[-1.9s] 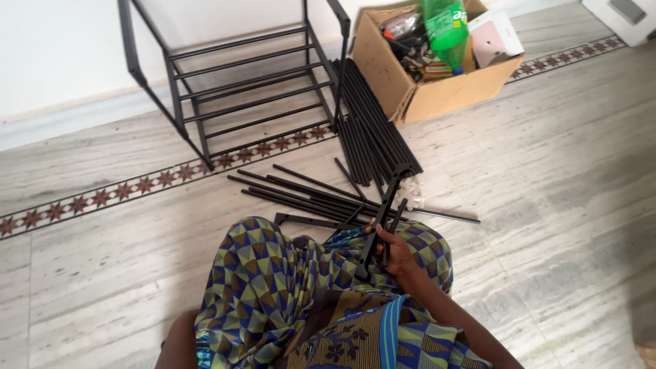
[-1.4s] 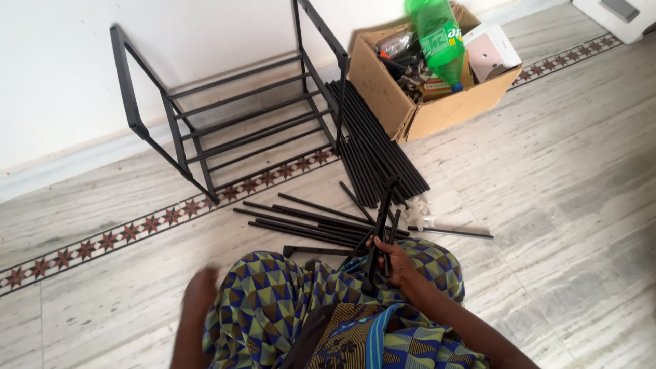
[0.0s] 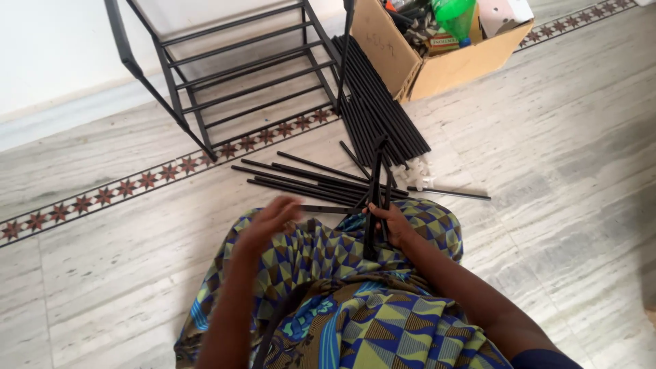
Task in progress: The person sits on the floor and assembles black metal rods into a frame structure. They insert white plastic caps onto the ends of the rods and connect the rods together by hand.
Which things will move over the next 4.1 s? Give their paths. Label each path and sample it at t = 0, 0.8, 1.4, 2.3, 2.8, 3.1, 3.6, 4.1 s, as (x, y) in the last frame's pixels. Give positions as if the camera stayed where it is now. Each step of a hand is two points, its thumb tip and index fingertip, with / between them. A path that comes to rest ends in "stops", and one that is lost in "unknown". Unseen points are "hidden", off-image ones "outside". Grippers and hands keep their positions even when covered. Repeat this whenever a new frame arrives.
black plastic side bracket: (374, 197) (334, 195) (333, 184) (350, 180) (328, 213) (345, 217) (351, 220) (355, 223)
short black metal rod: (387, 203) (381, 207) (397, 203) (366, 223) (375, 220) (407, 188) (410, 186) (417, 195)
left hand: (292, 209)/(297, 206) (330, 189)/(343, 193) (338, 187)/(344, 197) (354, 204)/(356, 203) (324, 191)/(335, 195) (348, 200)/(357, 208) (355, 206)/(363, 216) (366, 220)/(368, 217)
right hand: (371, 203)/(369, 206) (373, 205)/(367, 201) (389, 205)/(387, 205) (352, 244)/(362, 240) (373, 218)/(369, 221) (409, 190)/(411, 183) (412, 191)/(413, 180) (408, 188)/(404, 199)

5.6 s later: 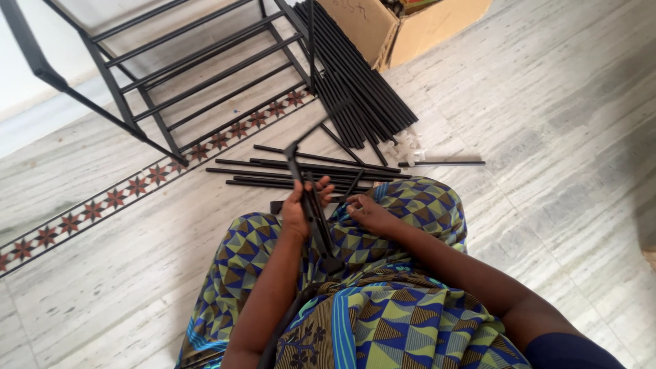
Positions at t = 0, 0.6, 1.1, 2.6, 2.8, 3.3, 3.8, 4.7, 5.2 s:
black plastic side bracket: (309, 208) (309, 191) (288, 199) (302, 188) (310, 166) (320, 157) (318, 157) (258, 180) (262, 177)
black plastic side bracket: (279, 206) (279, 206) (279, 206) (279, 206) (279, 206) (279, 206) (279, 206) (279, 206) (322, 219)
short black metal rod: (323, 121) (298, 116) (254, 119) (330, 114) (349, 95) (386, 101) (380, 97) (237, 101) (247, 96)
short black metal rod: (320, 213) (365, 187) (385, 219) (366, 245) (360, 228) (361, 235) (355, 233) (332, 180) (339, 184)
left hand: (293, 179)/(308, 189) (292, 178)/(304, 179) (262, 181)/(280, 183) (292, 176)/(306, 179) (312, 183)/(321, 188) (318, 189)/(325, 197) (317, 186)/(324, 194) (264, 186)/(280, 193) (269, 184)/(284, 191)
right hand: (346, 208)/(348, 199) (370, 204)/(364, 204) (383, 224)/(378, 215) (364, 242)/(365, 240) (358, 231)/(356, 222) (353, 232)/(355, 236) (353, 232)/(360, 238) (346, 213)/(343, 197) (345, 218)/(342, 207)

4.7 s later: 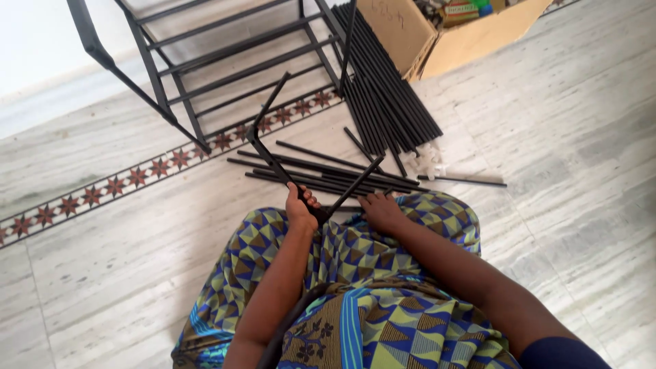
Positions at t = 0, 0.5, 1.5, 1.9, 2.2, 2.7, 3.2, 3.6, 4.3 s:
black plastic side bracket: (284, 176) (287, 174) (275, 167) (291, 171) (259, 162) (79, 154) (244, 157) (277, 177) (291, 170)
black plastic side bracket: (343, 209) (330, 232) (468, 141) (470, 165) (434, 185) (431, 194) (439, 189) (439, 185) (391, 206)
short black metal rod: (273, 97) (283, 94) (270, 89) (298, 95) (268, 66) outside (264, 87) (304, 127) (312, 117)
short black metal rod: (356, 184) (346, 202) (360, 191) (375, 195) (307, 212) (235, 185) (309, 228) (329, 233) (344, 207)
left hand: (288, 183)/(303, 191) (293, 181)/(307, 190) (282, 177)/(296, 189) (294, 180)/(306, 193) (278, 186)/(287, 181) (159, 197)/(168, 174) (250, 179)/(261, 175) (277, 187)/(287, 187) (326, 196)/(328, 190)
right hand: (364, 218)/(362, 202) (362, 223)/(360, 212) (432, 173)/(427, 169) (449, 186)/(441, 184) (440, 184)/(433, 184) (434, 185)/(428, 186) (430, 186)/(421, 182) (428, 189)/(420, 183) (396, 219)/(385, 203)

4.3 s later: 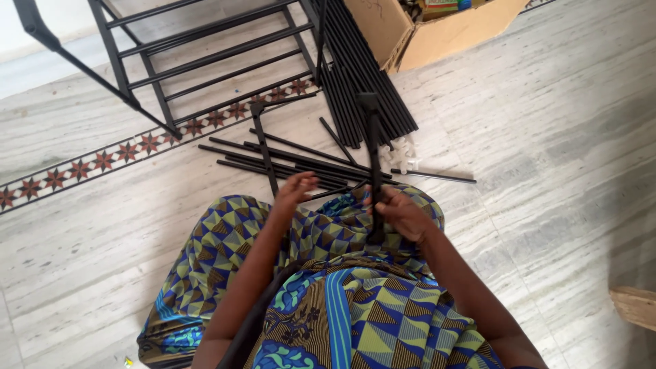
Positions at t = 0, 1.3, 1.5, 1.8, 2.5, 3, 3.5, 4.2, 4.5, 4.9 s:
black plastic side bracket: (374, 169) (317, 176) (307, 173) (316, 171) (324, 180) (337, 187) (343, 192) (335, 184) (339, 193) (336, 185)
short black metal rod: (337, 140) (354, 141) (371, 150) (398, 158) (401, 163) (415, 168) (415, 173) (429, 161) (415, 178) (417, 165)
left hand: (307, 181)/(310, 175) (308, 168)/(323, 166) (305, 169)/(310, 163) (318, 175)/(316, 165) (327, 181)/(328, 171) (338, 192)/(339, 179) (345, 199)/(343, 188) (360, 164)/(360, 167) (364, 179)/(355, 181) (353, 165)/(353, 175)
right hand: (376, 206)/(366, 190) (370, 161)/(370, 158) (386, 161)/(386, 157) (423, 184)/(420, 177) (427, 190)/(424, 182) (431, 185)/(435, 176) (412, 175)/(414, 168) (414, 165)/(417, 142) (413, 177)/(403, 173) (403, 169)/(410, 155)

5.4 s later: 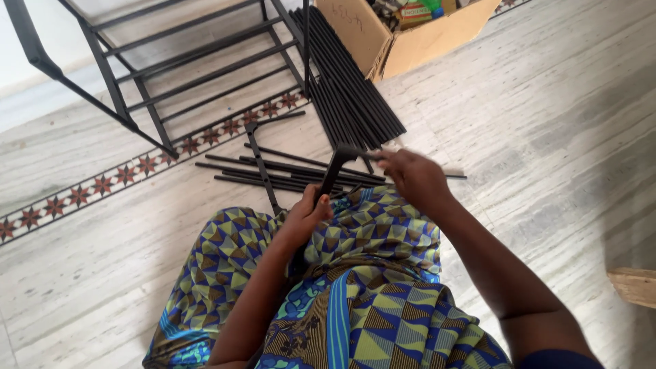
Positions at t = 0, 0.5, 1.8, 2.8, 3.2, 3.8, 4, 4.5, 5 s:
black plastic side bracket: (320, 200) (255, 182) (264, 193) (267, 191) (268, 190) (259, 191) (251, 191) (236, 194) (248, 194)
short black metal rod: (390, 160) (239, 92) (255, 107) (263, 105) (260, 104) (235, 107) (215, 111) (178, 122) (206, 117)
long black metal rod: hidden hidden hidden hidden hidden (338, 152) (340, 146) (265, 157) (265, 157)
left hand: (327, 195)/(328, 198) (244, 181)/(262, 182) (255, 184)/(270, 187) (258, 184)/(272, 188) (258, 184)/(272, 186) (248, 183)/(263, 186) (235, 189)/(254, 187) (215, 195)/(238, 188) (229, 190)/(251, 187)
right hand: (384, 167)/(384, 157) (346, 234)/(337, 230) (363, 175)/(358, 171) (361, 224)/(364, 222) (357, 191)/(348, 177) (362, 171)/(366, 163) (373, 164)/(374, 158) (348, 236)/(342, 234) (365, 199)/(362, 186)

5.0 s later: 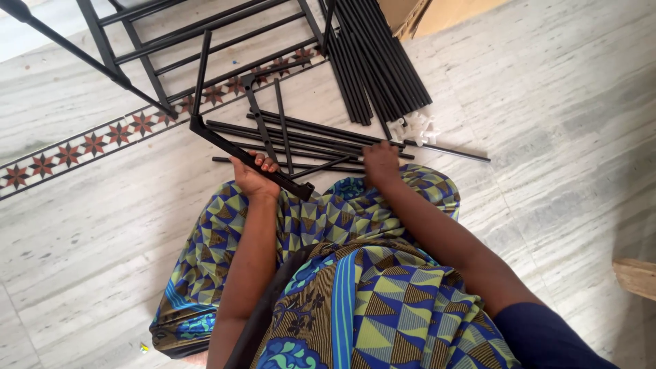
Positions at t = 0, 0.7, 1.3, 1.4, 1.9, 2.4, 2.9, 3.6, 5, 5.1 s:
black plastic side bracket: (249, 162) (260, 150) (264, 150) (265, 150) (280, 146) (296, 119) (319, 122) (320, 123) (312, 123) (305, 121)
short black metal rod: (202, 74) (232, 54) (245, 56) (251, 55) (306, 59) (345, 29) (406, 63) (394, 62) (378, 58) (363, 51)
short black metal rod: (360, 175) (352, 188) (349, 193) (348, 194) (347, 204) (349, 191) (348, 197) (347, 199) (351, 197) (351, 194)
left hand: (228, 157)/(252, 154) (247, 146)/(267, 148) (251, 145)/(272, 149) (252, 145)/(273, 149) (272, 148)/(292, 153) (300, 150)/(312, 165) (313, 156)/(321, 168) (314, 155)/(320, 170) (311, 154)/(316, 168) (305, 150)/(312, 167)
right hand: (371, 171)/(369, 158) (359, 192)/(354, 184) (352, 198)/(349, 187) (351, 200)/(346, 187) (343, 206)/(347, 204) (343, 195)/(354, 188) (342, 197)/(347, 195) (346, 198)/(352, 195) (344, 198)/(352, 197) (343, 193)/(352, 190)

